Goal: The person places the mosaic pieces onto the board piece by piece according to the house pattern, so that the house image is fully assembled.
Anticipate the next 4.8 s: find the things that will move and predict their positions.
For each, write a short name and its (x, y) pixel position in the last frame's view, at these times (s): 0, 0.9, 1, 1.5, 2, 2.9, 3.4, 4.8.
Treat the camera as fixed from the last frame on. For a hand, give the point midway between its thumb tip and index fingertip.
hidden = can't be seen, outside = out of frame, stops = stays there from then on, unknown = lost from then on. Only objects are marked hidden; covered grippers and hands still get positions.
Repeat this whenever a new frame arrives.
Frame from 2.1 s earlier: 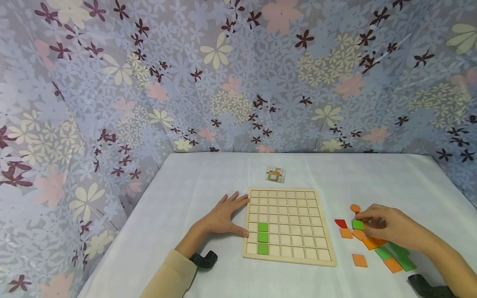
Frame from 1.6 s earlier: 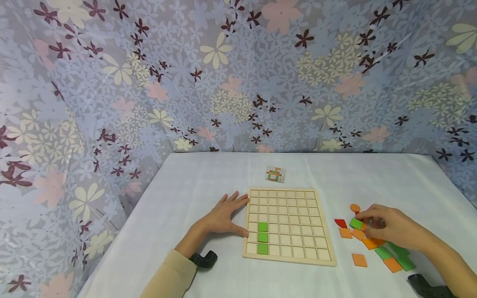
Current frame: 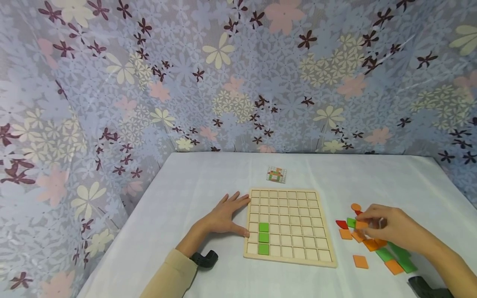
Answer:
orange square tile: (361, 224) (334, 226) (330, 226) (314, 231) (298, 235) (282, 246) (277, 249) (275, 250)
right hand: (360, 225) (335, 225) (331, 225) (315, 229) (299, 234) (283, 248) (277, 249) (314, 235)

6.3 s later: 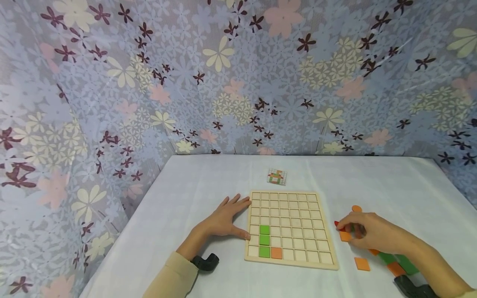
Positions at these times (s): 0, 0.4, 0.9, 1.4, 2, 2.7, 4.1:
orange square tile: (346, 236) (339, 234) (324, 236) (309, 239) (296, 250) (292, 253) (288, 254)
right hand: (346, 234) (340, 231) (325, 235) (309, 240) (298, 250) (294, 253) (321, 243)

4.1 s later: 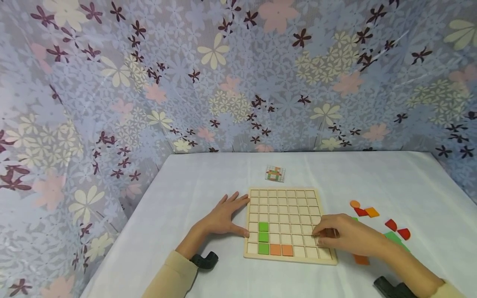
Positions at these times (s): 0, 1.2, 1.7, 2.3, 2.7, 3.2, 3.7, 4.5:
right hand: (319, 239) (348, 224) (354, 221) (353, 222) (351, 221) (351, 220) (363, 224) (395, 234)

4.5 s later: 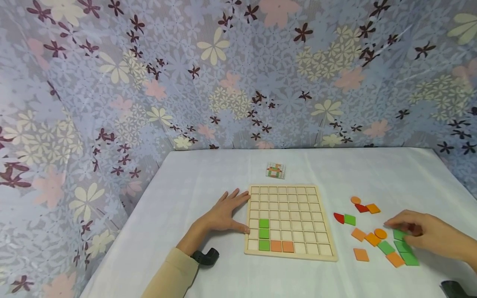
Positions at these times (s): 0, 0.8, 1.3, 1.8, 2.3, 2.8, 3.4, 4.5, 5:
green square tile: (399, 235) (395, 233) (393, 232) (386, 225) (360, 221) (342, 223) (328, 226) (303, 242) (300, 247)
right hand: (395, 231) (393, 233) (390, 233) (384, 226) (360, 221) (344, 222) (330, 226) (305, 243) (304, 249)

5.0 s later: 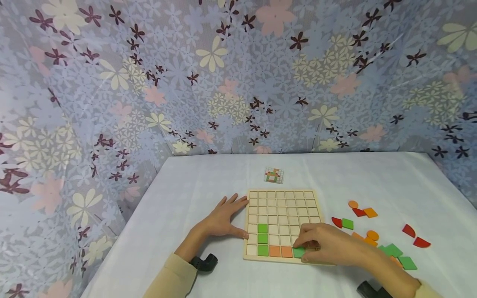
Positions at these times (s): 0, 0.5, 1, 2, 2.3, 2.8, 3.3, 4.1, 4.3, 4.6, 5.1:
green square tile: (394, 251) (394, 251) (394, 251) (394, 251) (395, 251) (391, 245) (388, 240) (382, 237) (373, 234) (363, 232) (345, 229)
right hand: (303, 254) (306, 249) (324, 240) (377, 234) (384, 239) (386, 240) (385, 235) (378, 235) (370, 234) (362, 229) (346, 227)

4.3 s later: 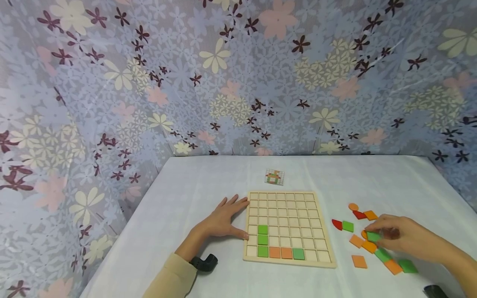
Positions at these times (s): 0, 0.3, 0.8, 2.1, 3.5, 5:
green square tile: (373, 237) (363, 234) (345, 231) (309, 235) (296, 241) (297, 242)
right hand: (370, 237) (362, 232) (346, 229) (310, 235) (296, 240) (325, 234)

